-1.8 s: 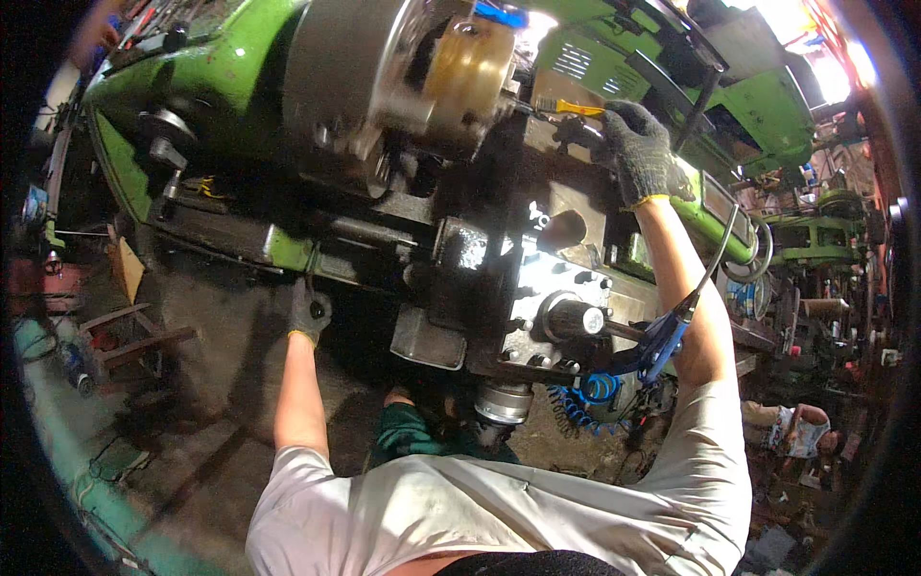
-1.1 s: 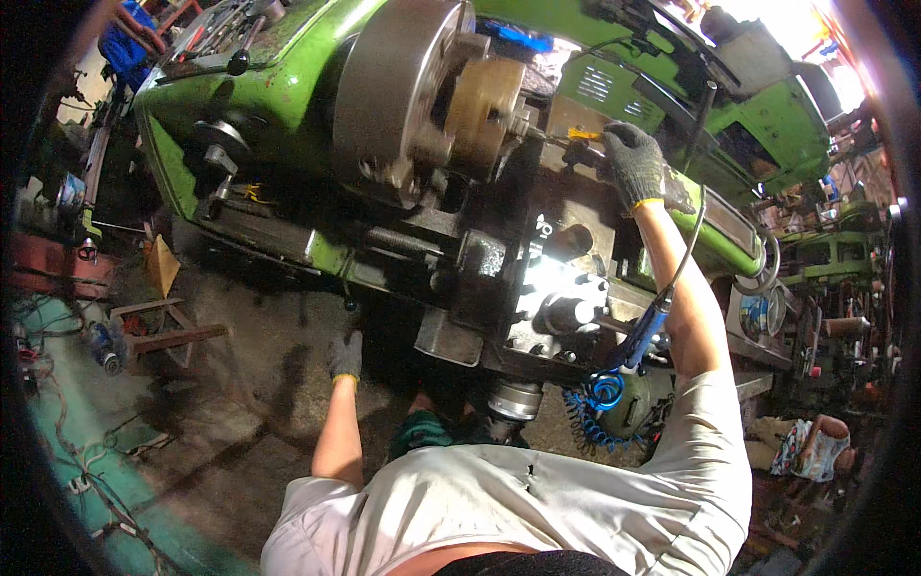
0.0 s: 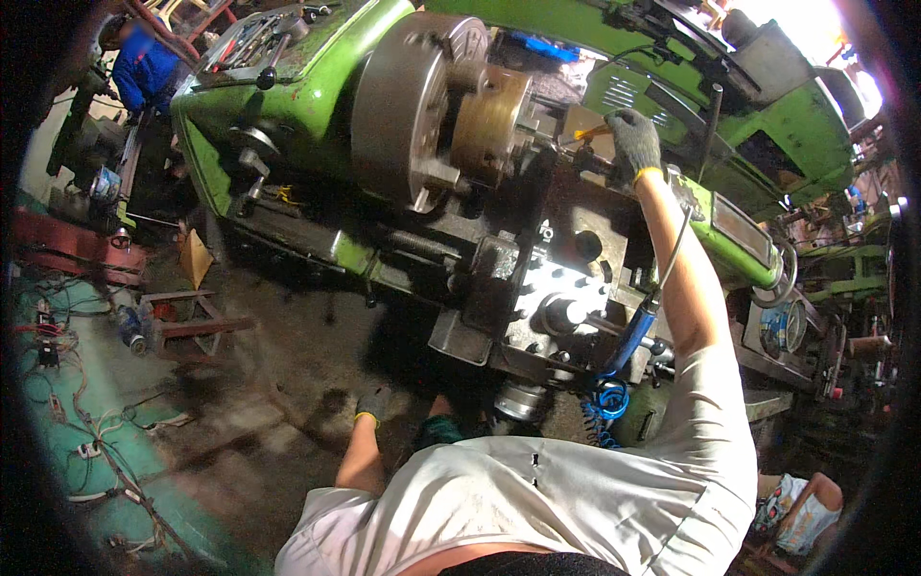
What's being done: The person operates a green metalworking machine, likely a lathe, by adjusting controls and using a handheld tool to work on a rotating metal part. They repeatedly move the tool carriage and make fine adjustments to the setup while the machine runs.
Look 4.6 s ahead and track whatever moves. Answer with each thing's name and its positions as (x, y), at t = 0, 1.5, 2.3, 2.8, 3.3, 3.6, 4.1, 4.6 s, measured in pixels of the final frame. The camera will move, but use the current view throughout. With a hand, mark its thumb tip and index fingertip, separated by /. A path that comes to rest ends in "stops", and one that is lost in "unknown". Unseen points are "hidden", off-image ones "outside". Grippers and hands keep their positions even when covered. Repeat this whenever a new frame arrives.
small yellow-handled brush: (589, 132) (556, 153) (618, 180) (616, 243) (594, 262) stops
left hand: (389, 389)/(384, 392) (384, 449)/(385, 436) (391, 455)/(391, 449) (391, 433)/(388, 430) (396, 422)/(391, 420) (399, 397)/(395, 391) (386, 369)/(386, 370) (380, 369)/(378, 369)
right hand: (613, 116)/(615, 114) (578, 178)/(569, 153) (643, 177)/(646, 168) (639, 257)/(643, 239) (655, 261)/(656, 237) (658, 274)/(661, 252) (658, 277)/(656, 260) (652, 274)/(649, 261)

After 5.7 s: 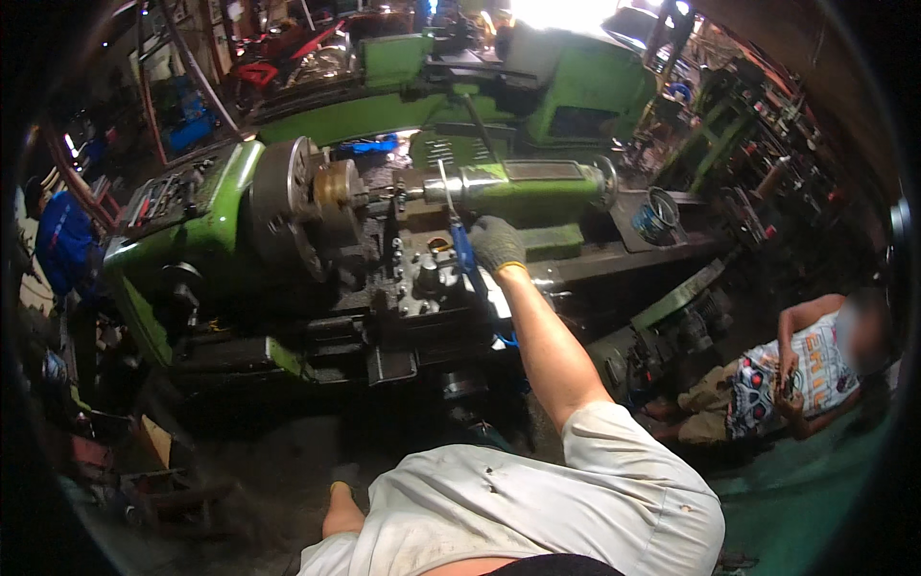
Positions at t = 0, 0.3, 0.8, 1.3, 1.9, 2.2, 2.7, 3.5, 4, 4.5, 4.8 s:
left hand: (362, 468)/(359, 462) (366, 465)/(355, 460) (365, 461)/(361, 464) (363, 459)/(367, 462) (369, 459)/(368, 464) (377, 461)/(377, 465) (394, 476)/(394, 479) (398, 472)/(398, 477) (392, 448)/(387, 452) (381, 443)/(377, 446) (383, 443)/(380, 446)
right hand: (474, 230)/(479, 232) (478, 227)/(480, 231) (479, 224)/(484, 226) (478, 224)/(483, 225) (467, 235)/(462, 231) (455, 243)/(451, 233) (455, 240)/(453, 231) (465, 240)/(461, 228) (481, 234)/(476, 227) stops

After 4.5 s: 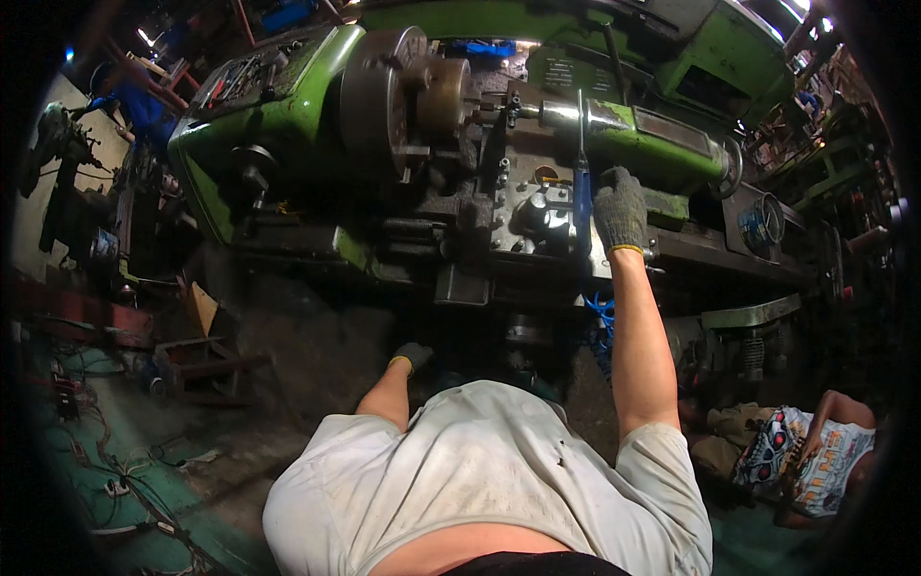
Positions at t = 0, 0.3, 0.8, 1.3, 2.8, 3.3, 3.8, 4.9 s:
left hand: (432, 353)/(427, 353) (433, 354)/(429, 355) (429, 360)/(425, 360) (415, 396)/(412, 398) (426, 354)/(420, 355) (432, 333)/(427, 332) (426, 365)/(419, 372) (390, 283)/(381, 277)
right hand: (607, 183)/(607, 177) (611, 186)/(608, 180) (595, 183)/(598, 173) (581, 177)/(591, 171) (617, 193)/(620, 191) (638, 200)/(652, 186) (587, 454)/(590, 448) (617, 425)/(622, 422)

